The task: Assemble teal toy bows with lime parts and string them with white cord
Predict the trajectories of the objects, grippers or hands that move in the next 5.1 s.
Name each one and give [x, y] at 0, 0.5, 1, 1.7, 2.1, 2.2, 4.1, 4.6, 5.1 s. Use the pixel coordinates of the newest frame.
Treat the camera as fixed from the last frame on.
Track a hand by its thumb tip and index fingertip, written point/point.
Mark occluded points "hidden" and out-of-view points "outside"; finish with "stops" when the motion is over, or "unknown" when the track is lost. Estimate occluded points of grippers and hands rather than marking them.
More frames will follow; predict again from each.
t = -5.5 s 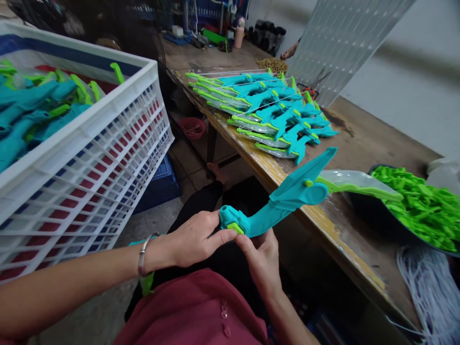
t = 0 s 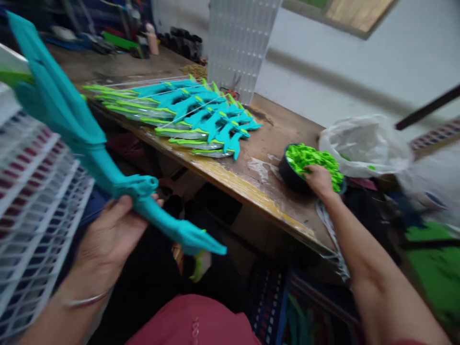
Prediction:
teal toy bow with lime limbs: [134, 190] [170, 230] [178, 238] [181, 245] [180, 249] [181, 250] [154, 292] [166, 295] [175, 298]
small lime plastic cap: hidden hidden hidden [184, 250] [185, 253] [185, 254] [148, 293] [160, 295] [171, 296]
left hand: [138, 191]/[141, 185] [167, 240]/[171, 232] [182, 248]/[182, 239] [186, 258]/[191, 243] [185, 257]/[190, 254] [186, 259]/[191, 251] [175, 262]/[171, 270] unknown

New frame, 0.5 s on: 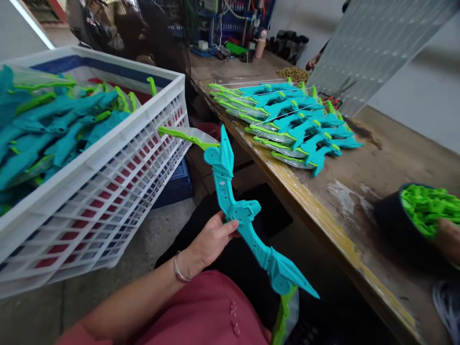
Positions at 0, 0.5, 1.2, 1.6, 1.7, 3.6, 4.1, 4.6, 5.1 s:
teal toy bow with lime limbs: [242, 213] [244, 223] [248, 230] [246, 232] [247, 234] [221, 253] [224, 261] [228, 268] [220, 267]
small lime plastic cap: hidden hidden [251, 236] [249, 239] [249, 239] [217, 252] [221, 259] [225, 265] [218, 265]
left hand: [240, 220]/[241, 215] [247, 233]/[245, 225] [251, 243]/[254, 233] [250, 242]/[250, 242] [250, 244]/[251, 240] [240, 241]/[231, 245] unknown

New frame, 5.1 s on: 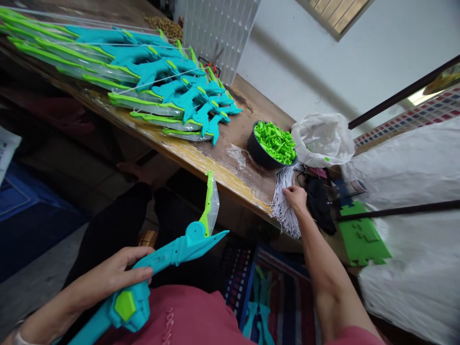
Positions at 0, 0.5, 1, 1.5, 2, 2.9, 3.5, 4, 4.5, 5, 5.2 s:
teal toy bow with lime limbs: [130, 305] [146, 285] [137, 326] [128, 334] [106, 325] [119, 312] [118, 311] [116, 313] [113, 309] [153, 289] [166, 282]
small lime plastic cap: [125, 306] [138, 286] [131, 328] [122, 335] [103, 326] [120, 324] [119, 324] [118, 325] [141, 310] [159, 297] [166, 292]
white cord: [285, 190] [230, 195] [160, 261] [167, 253] [204, 221] [204, 229] [202, 230] [202, 230] [190, 238] [160, 254] [140, 264]
left hand: [157, 272]/[155, 273] [163, 254]/[178, 250] [161, 297]/[164, 295] [155, 302]/[160, 299] [135, 293]/[131, 294] [139, 290]/[135, 295] [139, 288]/[135, 295] [139, 289]/[134, 295] [149, 284]/[146, 288] outside outside
right hand: [282, 186]/[285, 190] [219, 234]/[221, 238] [178, 231]/[165, 233] [175, 215]/[171, 215] [214, 191]/[215, 191] [213, 205]/[210, 209] [211, 206]/[209, 211] [212, 204]/[209, 209] [209, 200]/[207, 201] unknown

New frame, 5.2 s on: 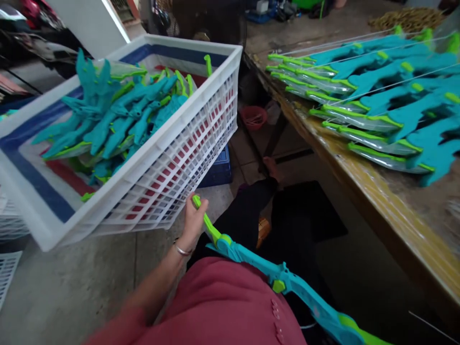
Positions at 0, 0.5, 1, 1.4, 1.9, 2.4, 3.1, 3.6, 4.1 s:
teal toy bow with lime limbs: [282, 278] [293, 304] [258, 264] [259, 257] [259, 255] [258, 254] [273, 282] [277, 271] [287, 271]
white cord: [285, 248] [253, 232] [234, 241] [231, 254] [230, 250] [229, 249] [221, 250] [327, 274] [277, 234]
left hand: [206, 199]/[199, 193] [233, 218]/[242, 211] [209, 224]/[225, 245] [207, 230]/[226, 249] [210, 228]/[227, 248] [209, 229]/[226, 248] [219, 216]/[232, 239] [230, 212]/[250, 222] [245, 216]/[257, 224]

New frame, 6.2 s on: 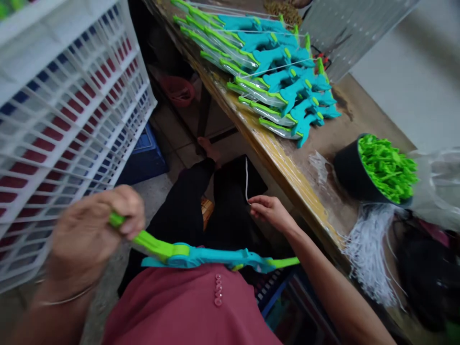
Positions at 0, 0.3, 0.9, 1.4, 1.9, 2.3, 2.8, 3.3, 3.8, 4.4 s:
teal toy bow with lime limbs: [243, 259] [231, 261] [231, 260] [217, 261] [215, 287] [179, 260] [171, 257] [175, 256] [178, 255] [177, 275]
small lime plastic cap: [238, 266] [228, 269] [232, 267] hidden hidden hidden hidden hidden hidden hidden
white cord: [247, 187] [212, 217] [268, 239] [262, 236] [178, 237] [143, 279] [141, 277] [138, 281] [131, 278] [124, 273]
left hand: [121, 200]/[136, 216] [135, 206]/[152, 213] [138, 207]/[156, 202] [137, 204]/[147, 210] [109, 239]/[135, 251] [97, 286]/[130, 277] [99, 279]/[128, 283] [110, 276]/[135, 281] [111, 272]/[137, 275] [121, 247]/[141, 253]
right hand: [249, 205]/[246, 203] [226, 214]/[223, 213] [210, 227]/[203, 230] [205, 226]/[201, 231] [186, 232]/[185, 239] [159, 263]/[160, 286] [157, 262]/[156, 284] [149, 264]/[144, 289] [142, 270]/[131, 283] [147, 265]/[126, 268]

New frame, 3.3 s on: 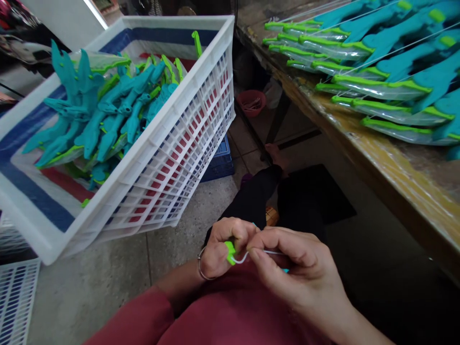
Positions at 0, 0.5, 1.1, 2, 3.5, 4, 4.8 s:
teal toy bow with lime limbs: [272, 249] [271, 249] [273, 266] [278, 278] [264, 282] [270, 282] [278, 286]
white cord: [246, 256] [242, 251] [234, 245] [270, 215] [255, 207] [261, 213] [339, 265]
left hand: [232, 243]/[236, 255] [228, 241]/[235, 252] [235, 225]/[239, 236] [246, 198]/[258, 203] [256, 207]/[255, 214] [261, 210]/[257, 215] [256, 208]/[253, 215]
right hand: [253, 247]/[250, 264] [247, 249]/[243, 255] [247, 247]/[238, 242] [291, 218]/[286, 223] [265, 214]/[258, 218] [268, 214]/[266, 224] [262, 214]/[257, 214]

